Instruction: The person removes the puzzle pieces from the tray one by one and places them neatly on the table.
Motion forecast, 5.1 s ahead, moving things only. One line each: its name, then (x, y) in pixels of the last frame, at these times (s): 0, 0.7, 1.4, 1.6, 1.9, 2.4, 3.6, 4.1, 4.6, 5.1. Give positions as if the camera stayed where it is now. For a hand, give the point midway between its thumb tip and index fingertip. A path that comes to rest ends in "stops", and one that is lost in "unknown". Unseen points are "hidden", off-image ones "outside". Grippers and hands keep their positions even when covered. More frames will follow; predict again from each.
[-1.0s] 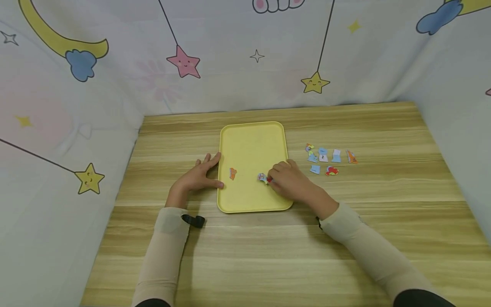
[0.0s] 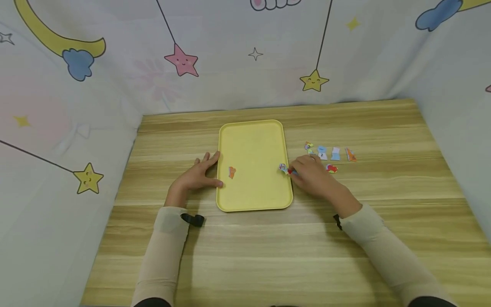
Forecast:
multicolored cartoon puzzle piece with blue end: (288, 171) (307, 169) (328, 167) (335, 167) (341, 167) (347, 170) hidden (349, 172) stops
right hand: (286, 174) (305, 171) (326, 170) (333, 170) (339, 170) (343, 172) (310, 168) (295, 167) (274, 167) (257, 169)

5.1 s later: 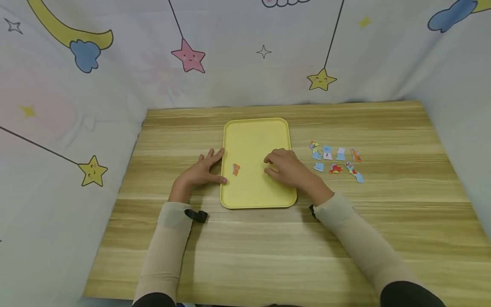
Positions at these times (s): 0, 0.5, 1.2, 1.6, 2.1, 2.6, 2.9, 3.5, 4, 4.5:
right hand: (261, 167) (250, 169) (237, 169) (233, 171) (231, 177) (235, 177) (236, 176) (240, 177) (247, 176) (257, 173)

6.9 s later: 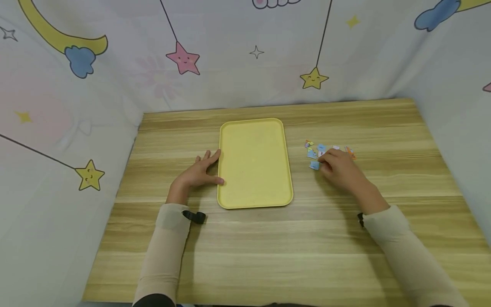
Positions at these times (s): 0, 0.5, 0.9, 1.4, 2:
right hand: (316, 163) (330, 163) (337, 162) (346, 164) unknown

